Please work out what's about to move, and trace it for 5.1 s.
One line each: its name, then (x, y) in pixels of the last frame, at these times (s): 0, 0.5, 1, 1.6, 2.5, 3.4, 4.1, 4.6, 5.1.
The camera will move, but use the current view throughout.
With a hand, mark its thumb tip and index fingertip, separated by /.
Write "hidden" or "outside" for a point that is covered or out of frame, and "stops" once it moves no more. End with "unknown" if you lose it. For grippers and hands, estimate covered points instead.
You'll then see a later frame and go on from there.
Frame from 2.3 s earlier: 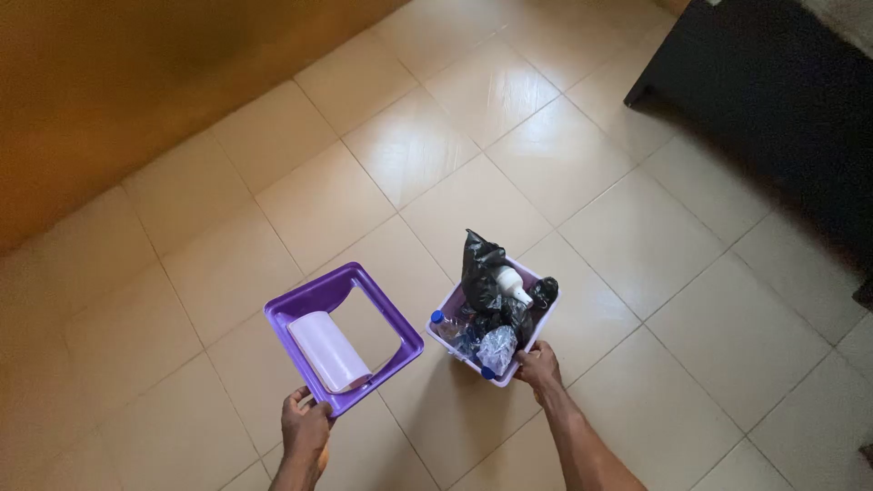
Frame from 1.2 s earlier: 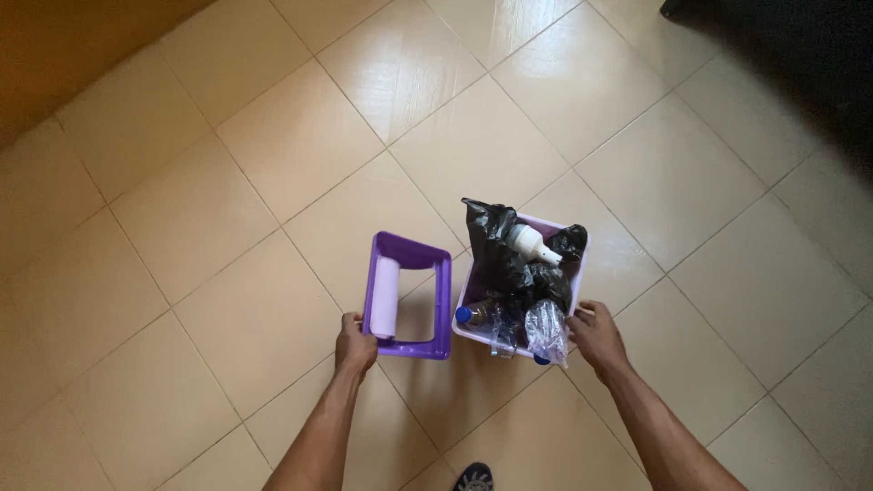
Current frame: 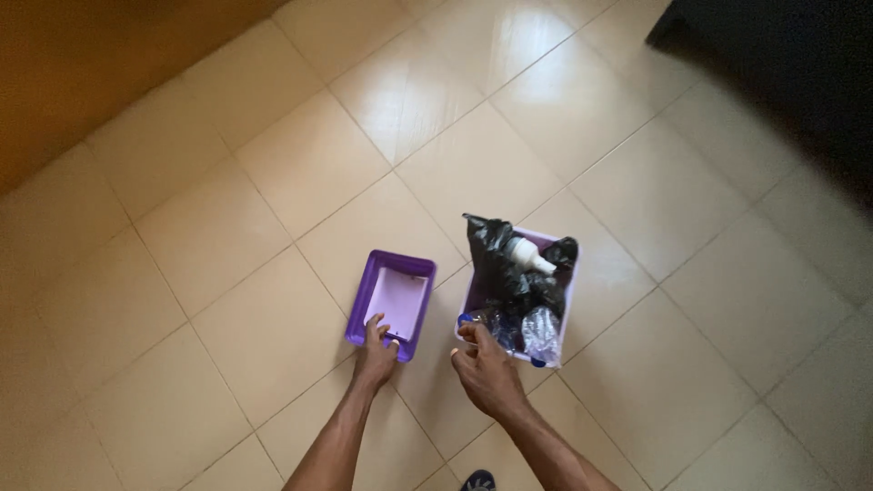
left hand: (395, 343)/(381, 314) (399, 360)/(378, 331) (422, 408)/(394, 356) outside unknown
right hand: (456, 352)/(463, 333) (467, 367)/(473, 342) (542, 443)/(555, 394) unknown

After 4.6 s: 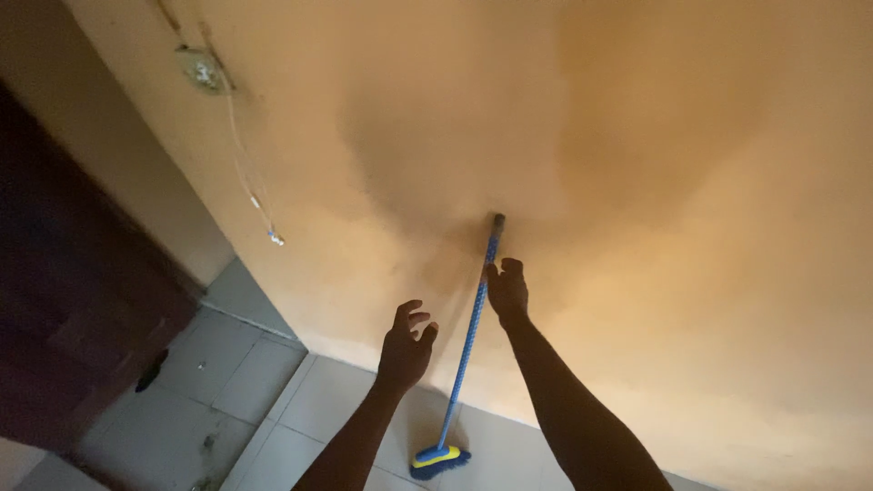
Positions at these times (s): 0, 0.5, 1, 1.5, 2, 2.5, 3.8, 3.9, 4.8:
blue and yellow broom: (471, 334) (477, 341) (455, 383) outside outside outside outside outside outside
left hand: (433, 325)/(419, 303) (468, 300)/(454, 279) (422, 300)/(420, 286) outside outside outside outside outside outside
right hand: (488, 266)/(504, 261) (486, 278)/(483, 272) (441, 316)/(430, 318) outside unknown

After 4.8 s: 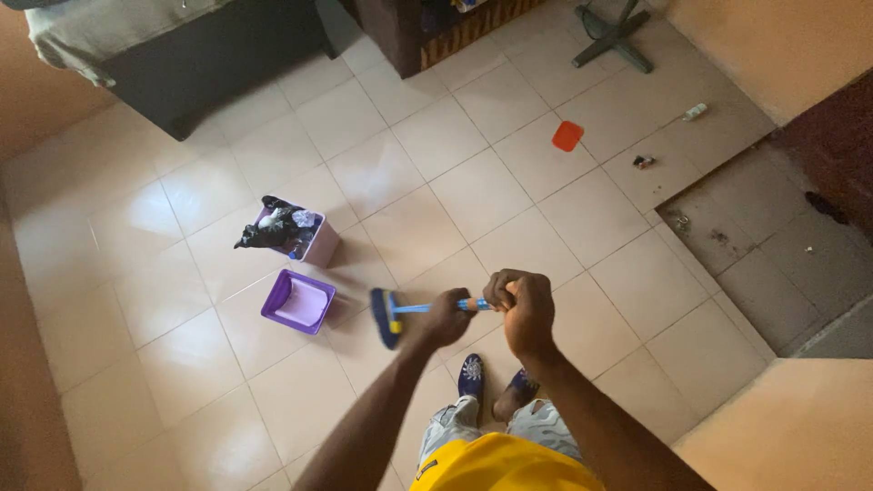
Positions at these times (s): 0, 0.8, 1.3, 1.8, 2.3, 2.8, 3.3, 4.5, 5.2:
blue and yellow broom: (442, 307) (484, 286) (622, 314) (569, 352) (647, 369) (667, 371) (699, 378) (842, 400) (774, 428)
left hand: (476, 307)/(471, 309) (512, 291)/(503, 290) (634, 317)/(636, 310) (582, 351)/(567, 350) (656, 372)/(665, 362) (683, 381)/(664, 375) (704, 398)/(697, 388) outside outside
right hand: (510, 282)/(515, 305) (594, 275)/(592, 295) (701, 330)/(693, 347) (717, 344)/(711, 370) (725, 400)/(720, 413) outside (784, 422)/(773, 436) (789, 406)/(796, 401) (733, 418)/(733, 428)

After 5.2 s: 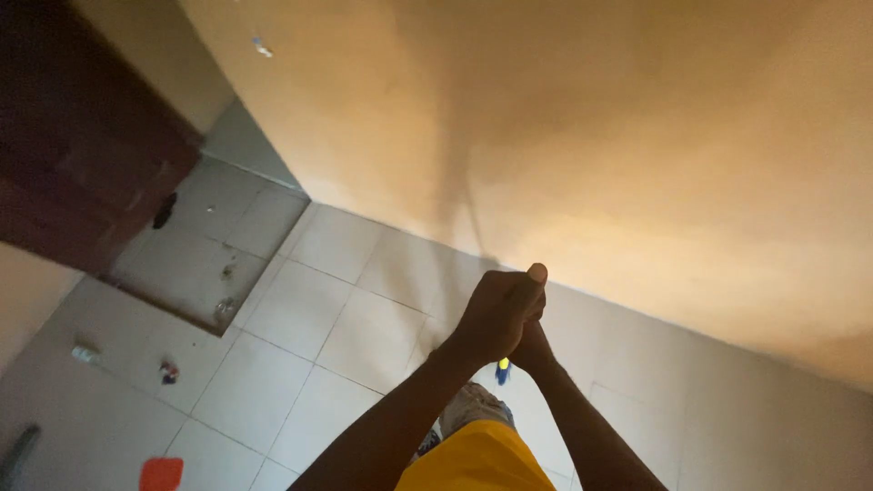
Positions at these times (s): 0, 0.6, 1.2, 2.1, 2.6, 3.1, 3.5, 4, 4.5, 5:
blue and yellow broom: (511, 341) (433, 320) (446, 359) (427, 369) (364, 352) (505, 380) (512, 353) (557, 323) (482, 263) (490, 242)
left hand: (541, 270)/(523, 315) (485, 305)/(473, 355) (420, 291)/(404, 333) (396, 334)/(360, 366) (448, 392)/(442, 386) (500, 335)/(480, 373) (587, 381)/(538, 413) (601, 254)/(569, 307) (551, 253)/(532, 282) (503, 150)/(488, 199)
right hand: (487, 328)/(491, 320) (452, 308)/(437, 315) (431, 352)/(445, 356) (409, 365)/(424, 362) (407, 373)/(416, 370) (483, 367)/(478, 355) (515, 342)/(485, 341) (518, 312)/(521, 310) (503, 280)/(507, 282) (467, 253)/(475, 256)

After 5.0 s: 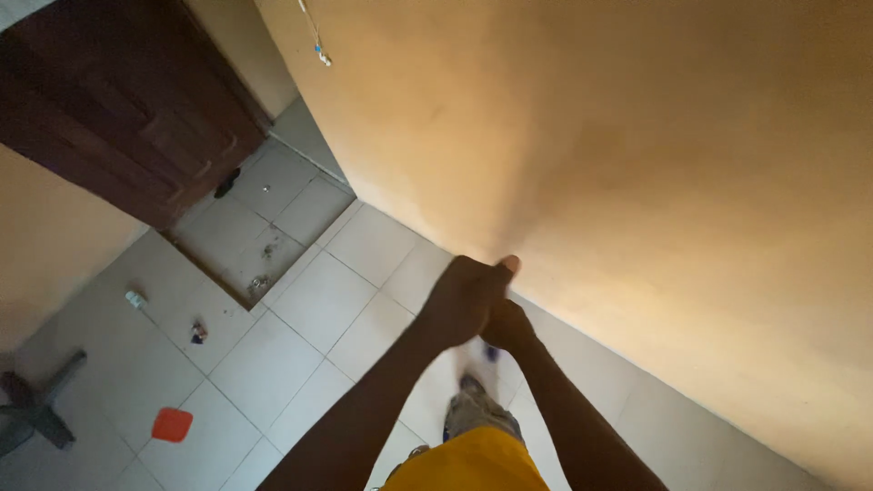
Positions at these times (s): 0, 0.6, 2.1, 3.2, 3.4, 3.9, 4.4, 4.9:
blue and yellow broom: (494, 327) (398, 246) hidden (306, 286) (275, 269) (298, 233) (316, 206) (329, 184)
left hand: (512, 262)/(486, 308) (493, 252)/(468, 284) (414, 227)/(402, 270) (379, 265)/(362, 300) (322, 233)/(317, 278) (299, 206)/(296, 243) (298, 129)/(309, 177) (318, 146)/(327, 164)
right hand: (476, 317)/(484, 320) (428, 261)/(399, 264) (431, 259)/(412, 278) (357, 258)/(328, 266) (344, 252)/(317, 262) (292, 280)/(285, 284) (344, 248)/(351, 244) (359, 229)/(365, 225)

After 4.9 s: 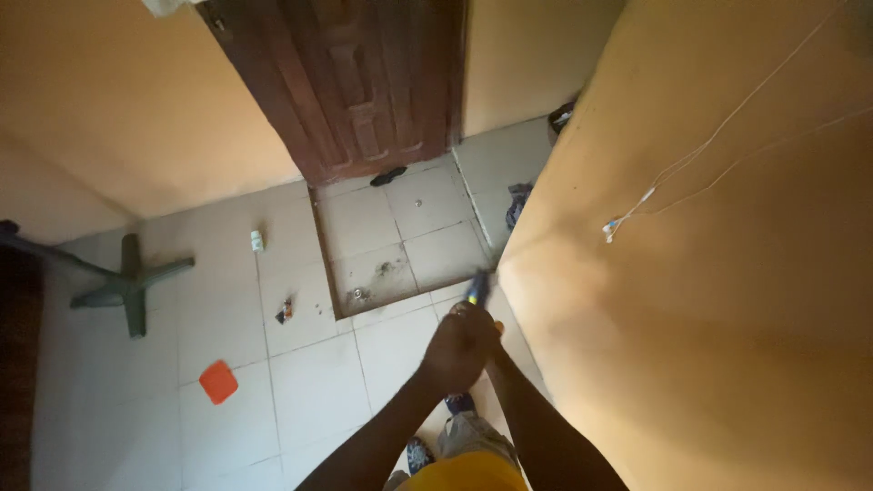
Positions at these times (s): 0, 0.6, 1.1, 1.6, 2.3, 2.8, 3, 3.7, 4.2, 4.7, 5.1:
blue and yellow broom: (471, 307) (479, 323) (477, 303) hidden hidden (445, 334) (415, 361) outside (350, 466) (367, 365) (309, 364)
left hand: (495, 324)/(492, 340) (516, 250)/(476, 276) (543, 232)/(507, 265) (535, 275)/(517, 303) (538, 295)/(515, 323) (506, 323)/(515, 356) (423, 387)/(413, 351) (381, 445)/(377, 451) (349, 425)/(334, 426) (373, 338)/(354, 337) (331, 333)/(320, 332)
right hand: (466, 339)/(474, 334) (456, 316)/(462, 311) (464, 306)/(470, 301) (464, 299)/(461, 293) (473, 322)/(472, 314) (510, 308)/(442, 320) (416, 358)/(411, 350) (361, 345)/(344, 417) (309, 385)/(331, 411) (355, 319)/(384, 334) (314, 278)/(336, 293)

